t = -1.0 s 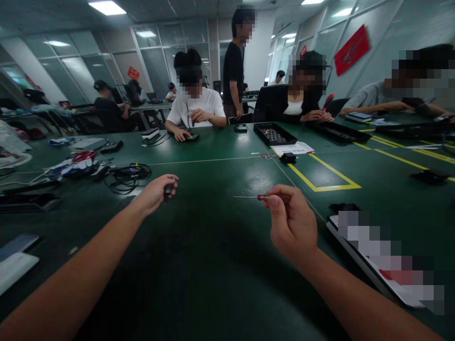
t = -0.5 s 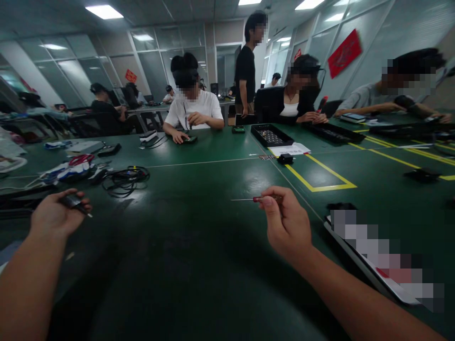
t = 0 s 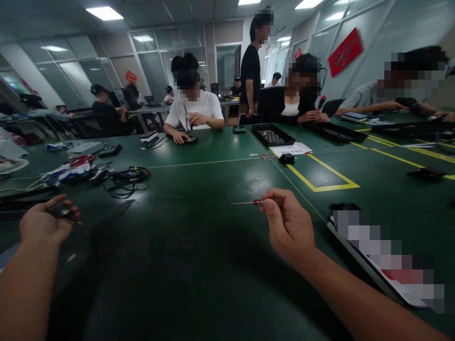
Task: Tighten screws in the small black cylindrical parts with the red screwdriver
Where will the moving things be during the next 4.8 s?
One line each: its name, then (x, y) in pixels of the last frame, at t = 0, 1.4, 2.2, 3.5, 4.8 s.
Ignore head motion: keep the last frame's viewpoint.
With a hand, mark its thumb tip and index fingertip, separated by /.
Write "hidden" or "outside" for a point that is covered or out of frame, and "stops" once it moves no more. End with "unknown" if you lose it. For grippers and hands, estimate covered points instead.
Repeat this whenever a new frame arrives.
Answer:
red screwdriver: (258, 203) (259, 203) (253, 200) (247, 203) (249, 204)
small black cylindrical part with silver rim: hidden (73, 212) (188, 193) (221, 209) (223, 211)
right hand: (266, 201)/(261, 198) (264, 199)/(260, 195) (256, 197)/(255, 195) (249, 200)/(247, 198) (255, 198)/(249, 196)

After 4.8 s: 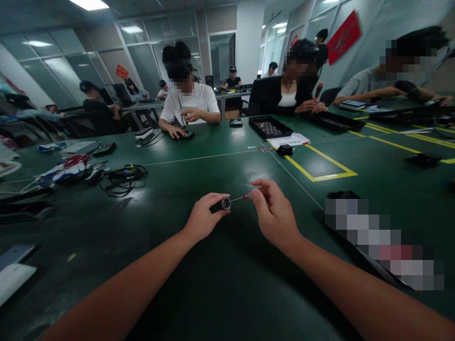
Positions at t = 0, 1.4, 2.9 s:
red screwdriver: (247, 196) (249, 193) (263, 184)
small black cylindrical part with silver rim: (222, 205) (221, 204) (244, 208)
left hand: (228, 210)/(231, 197) (226, 209)/(229, 195) (244, 212)/(248, 207)
right hand: (253, 190)/(247, 188) (255, 185)/(250, 191) (266, 182)/(262, 180)

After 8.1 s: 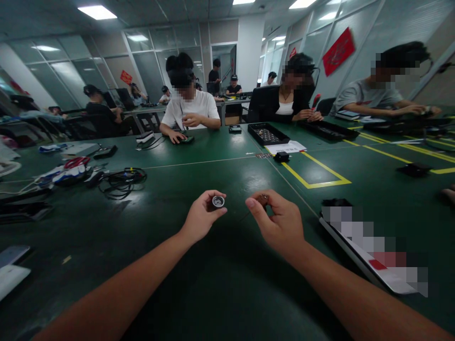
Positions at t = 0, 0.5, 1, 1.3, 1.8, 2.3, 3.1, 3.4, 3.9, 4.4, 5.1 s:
red screwdriver: (259, 200) (246, 199) (241, 203) (242, 202) (243, 200) (245, 202) (253, 195) (249, 196) (245, 200) (247, 199) (249, 197)
small black cylindrical part with silver rim: (216, 202) (216, 204) (217, 205) (218, 206) (217, 205) (218, 206) (217, 202) (219, 207) stops
right hand: (248, 198)/(250, 207) (248, 197)/(246, 193) (239, 206)/(234, 207) (248, 200)/(242, 193) (249, 196)/(243, 194) (250, 193)/(245, 202) (259, 184)/(258, 190) (255, 187)/(252, 192) (249, 196)/(247, 198) stops

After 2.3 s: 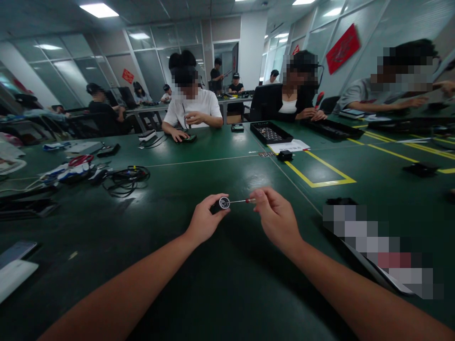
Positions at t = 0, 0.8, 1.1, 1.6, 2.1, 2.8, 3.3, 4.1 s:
red screwdriver: (249, 200) (257, 193) (253, 195) (249, 198) (251, 197) (253, 195) stops
small black cylindrical part with silver rim: (221, 205) (220, 201) (222, 205) (224, 207) (225, 207) (225, 207) (221, 201) (215, 197)
left hand: (227, 209)/(229, 196) (225, 206)/(227, 193) (228, 210)/(230, 196) (229, 212)/(231, 196) (230, 213)/(232, 195) (230, 212)/(232, 197) (224, 204)/(226, 196) (222, 202)/(221, 202)
right hand: (254, 191)/(249, 200) (263, 183)/(262, 189) (259, 186)/(256, 191) (253, 194)/(251, 196) (254, 193)/(252, 195) (255, 192)/(254, 194) (259, 190)/(256, 191) (259, 190)/(257, 192)

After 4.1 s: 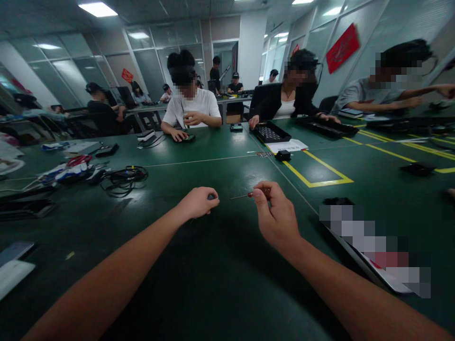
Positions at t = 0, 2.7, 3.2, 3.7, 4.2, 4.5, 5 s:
red screwdriver: (251, 194) (247, 197) (247, 198) (246, 198) (247, 191) (253, 195) (243, 201)
small black cylindrical part with silver rim: (212, 197) hidden hidden hidden (163, 195) (209, 199) (219, 206)
right hand: (255, 190)/(252, 192) (250, 194)/(246, 194) (249, 195)/(246, 195) (248, 195)/(245, 195) (247, 197)/(243, 189) (244, 197)/(243, 194) (245, 197)/(244, 193)

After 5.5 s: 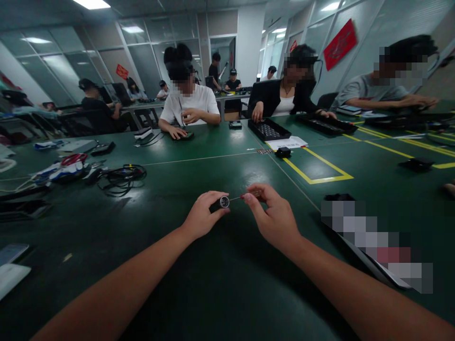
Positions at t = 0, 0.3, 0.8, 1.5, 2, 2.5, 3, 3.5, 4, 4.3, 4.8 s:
red screwdriver: (244, 196) (243, 199) (245, 200) (246, 198) (245, 200) (254, 194) (249, 194) (248, 198) (254, 195) (251, 194) (249, 197)
right hand: (246, 195)/(245, 191) (246, 198)/(242, 200) (251, 192)/(244, 198) (251, 192)/(243, 197) (250, 193)/(243, 195) (259, 183)/(256, 191) (254, 184)/(251, 189) (253, 186)/(249, 193) (259, 184)/(258, 192) (257, 184)/(253, 190) (256, 183)/(250, 191)

